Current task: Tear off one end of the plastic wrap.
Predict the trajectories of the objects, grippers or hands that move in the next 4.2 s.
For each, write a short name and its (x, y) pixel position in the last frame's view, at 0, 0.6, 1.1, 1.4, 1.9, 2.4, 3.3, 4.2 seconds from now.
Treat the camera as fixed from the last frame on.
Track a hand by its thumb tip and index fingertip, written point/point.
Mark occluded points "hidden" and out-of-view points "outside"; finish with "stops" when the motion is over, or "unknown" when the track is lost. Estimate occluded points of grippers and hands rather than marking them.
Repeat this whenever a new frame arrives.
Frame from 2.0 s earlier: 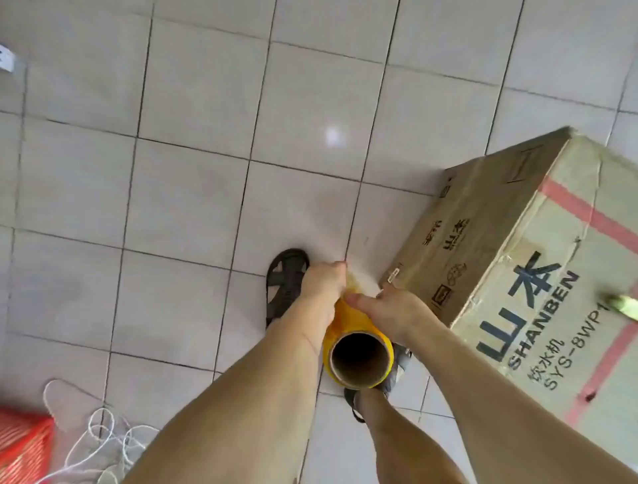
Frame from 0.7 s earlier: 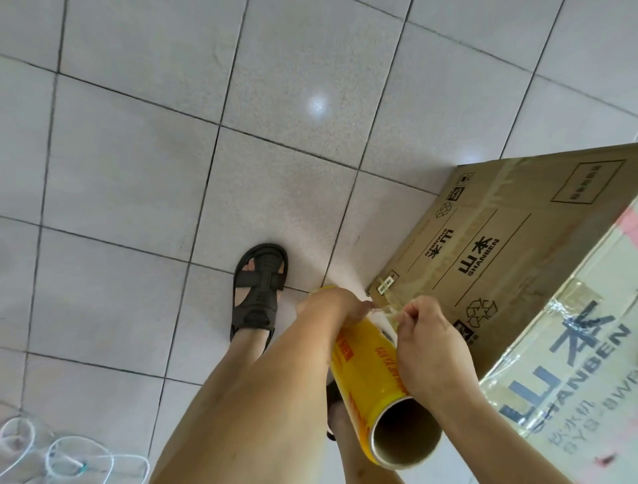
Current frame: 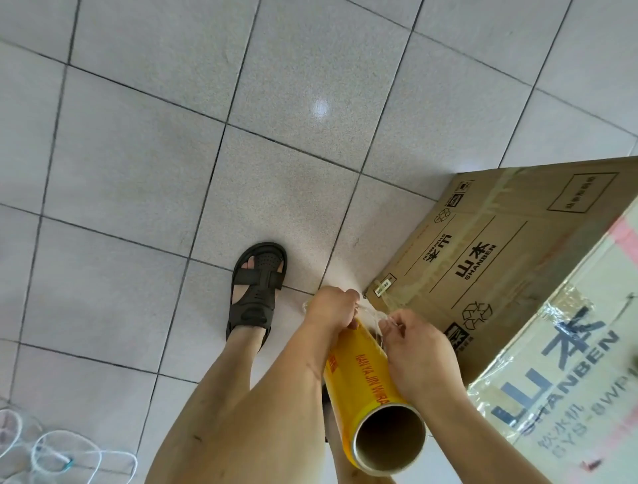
yellow roll of plastic wrap: (367, 389) (364, 381) (374, 387) (379, 386) (390, 383) (391, 391) (403, 400) (405, 408)
left hand: (348, 302)/(353, 313) (333, 297)/(319, 310) (352, 297)/(353, 309) (364, 295)/(364, 305) (389, 300)/(392, 306) (378, 307)/(373, 299) (397, 283)/(376, 286) (405, 285)/(381, 287)
right hand: (383, 315)/(384, 329) (395, 304)/(393, 313) (392, 304)/(388, 309) (403, 304)/(401, 314) (437, 341)/(419, 321) (439, 353)/(420, 330) (399, 346)/(393, 314) (412, 368)/(398, 324)

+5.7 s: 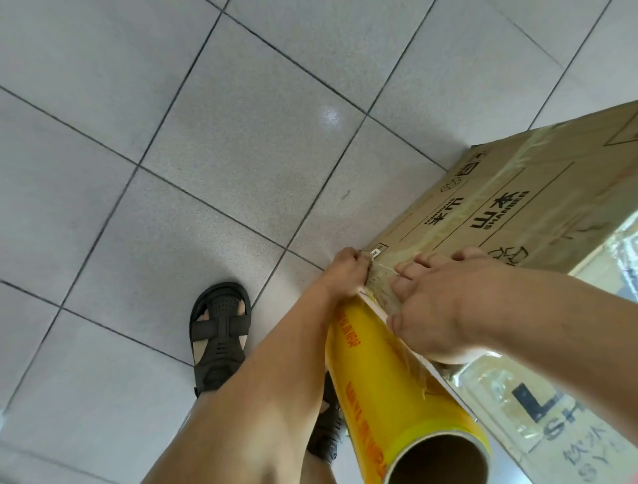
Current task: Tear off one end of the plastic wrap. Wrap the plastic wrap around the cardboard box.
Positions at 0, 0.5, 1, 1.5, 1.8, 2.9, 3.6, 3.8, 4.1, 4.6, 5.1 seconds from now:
yellow roll of plastic wrap: (394, 399) (397, 399) (385, 386) (418, 436) (423, 439) (402, 405) (408, 396) (407, 395) (407, 387) (411, 389) (421, 418)
left hand: (364, 254)/(360, 260) (389, 237)/(379, 261) (394, 272)/(374, 275) (430, 290)/(416, 305) (396, 292)/(424, 320) (323, 264)/(341, 280) (332, 296)/(341, 293) (333, 279)/(344, 272) (343, 270)/(349, 262) (365, 259)/(369, 262) (382, 254)/(357, 252)
right hand: (392, 313)/(383, 269) (383, 312)/(386, 284) (397, 331)/(390, 285) (466, 481)/(473, 470) outside (357, 319)/(374, 293) (359, 305)/(370, 278) (366, 304)/(370, 283) (371, 312)/(369, 283) (389, 309)/(390, 292) (370, 327)/(364, 293)

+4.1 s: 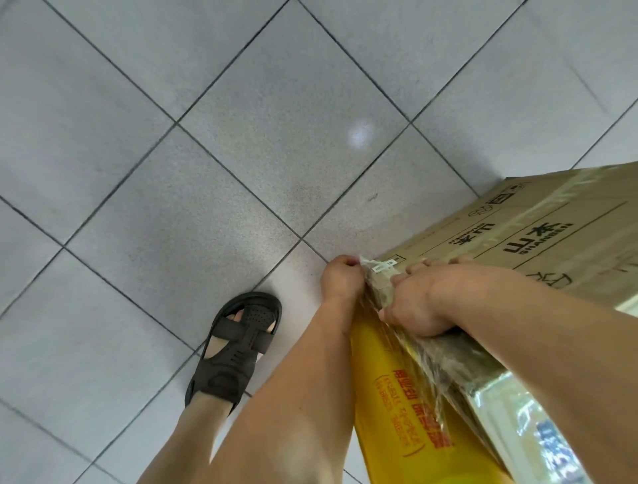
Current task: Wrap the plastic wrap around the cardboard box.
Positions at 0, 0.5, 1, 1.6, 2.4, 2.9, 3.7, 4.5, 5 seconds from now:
yellow roll of plastic wrap: (404, 404) (407, 409) (416, 439) (423, 481) outside outside outside outside outside
left hand: (355, 272)/(362, 265) (380, 266)/(381, 271) (401, 262)/(373, 257) (441, 288)/(440, 344) outside/(447, 408) outside/(474, 462) outside outside outside
right hand: (386, 312)/(385, 285) (406, 313)/(406, 298) (387, 322)/(383, 290) outside outside outside outside outside outside

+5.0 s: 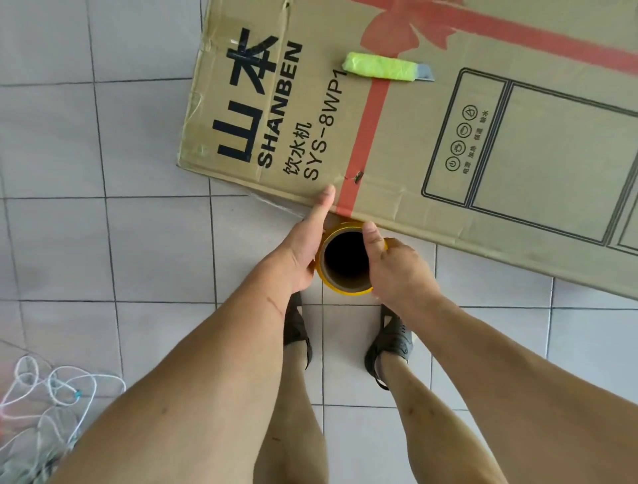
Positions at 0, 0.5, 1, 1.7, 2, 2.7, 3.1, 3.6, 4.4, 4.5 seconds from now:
yellow roll of plastic wrap: (348, 256) (374, 265) (392, 270) (421, 276) (430, 279) (452, 288) (470, 292) (484, 297) (512, 305) (509, 302)
left hand: (335, 184)/(356, 224) (359, 192)/(378, 239) (389, 201)/(399, 238) (416, 201)/(419, 252) (427, 207)/(426, 252) (453, 213)/(429, 252) (463, 225)/(453, 263) (497, 232)/(456, 263) (527, 243)/(481, 277) (509, 239)/(461, 272)
right hand: (370, 222)/(368, 253) (382, 226)/(404, 254) (400, 233)/(422, 263) (435, 240)/(452, 275) (444, 240)/(441, 277) (476, 255)/(483, 280) (495, 256)/(497, 274) (510, 264)/(507, 286) (559, 280)/(539, 264) (552, 279)/(535, 275)

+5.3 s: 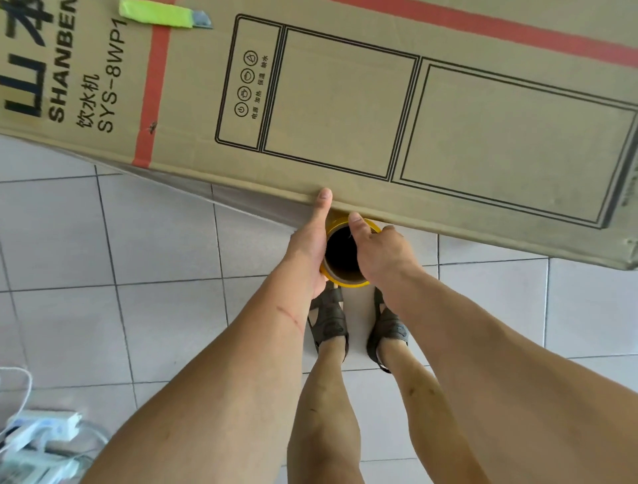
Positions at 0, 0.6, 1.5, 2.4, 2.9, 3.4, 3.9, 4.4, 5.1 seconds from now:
yellow roll of plastic wrap: (346, 250) (376, 257) (412, 263) (441, 270) (458, 273) (471, 276) (489, 280) (518, 288) (549, 292)
right hand: (356, 208)/(367, 237) (399, 216)/(396, 240) (443, 225)/(428, 250) (471, 231)/(451, 259) (486, 234)/(463, 257) (503, 240)/(481, 261) (519, 247)/(498, 262) (549, 244)/(526, 255) (582, 255)/(561, 261)

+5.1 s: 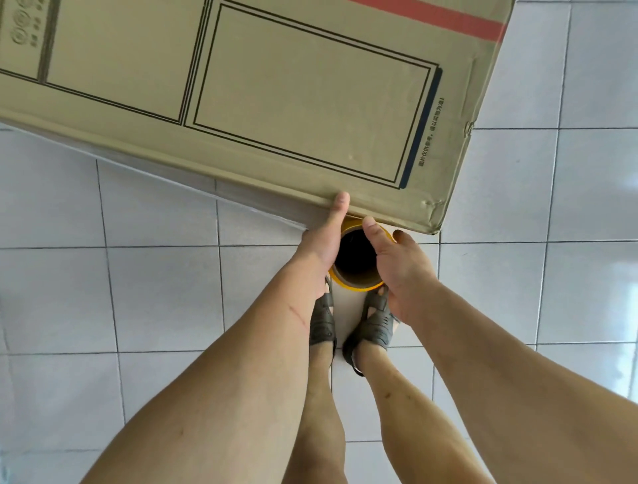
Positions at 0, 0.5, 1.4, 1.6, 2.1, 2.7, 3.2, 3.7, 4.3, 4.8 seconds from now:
yellow roll of plastic wrap: (356, 253) (372, 255) (413, 265) (432, 278) (452, 271) (480, 232) (483, 208) (488, 202) (473, 200) (470, 197)
left hand: (350, 178)/(342, 229) (358, 194)/(322, 229) (402, 198)/(370, 238) (394, 208)/(413, 251) (400, 216)/(443, 237) (402, 218)/(448, 208) (403, 221)/(437, 195) (407, 222)/(388, 224) (389, 245)/(385, 224) (382, 223)/(388, 203)
right hand: (363, 208)/(382, 226) (389, 219)/(380, 236) (420, 223)/(419, 241) (426, 237)/(438, 235) (439, 242)/(442, 221) (456, 226)/(454, 194) (457, 207)/(456, 191) (462, 206)/(443, 179) (442, 161)/(444, 152) (443, 164)/(443, 151)

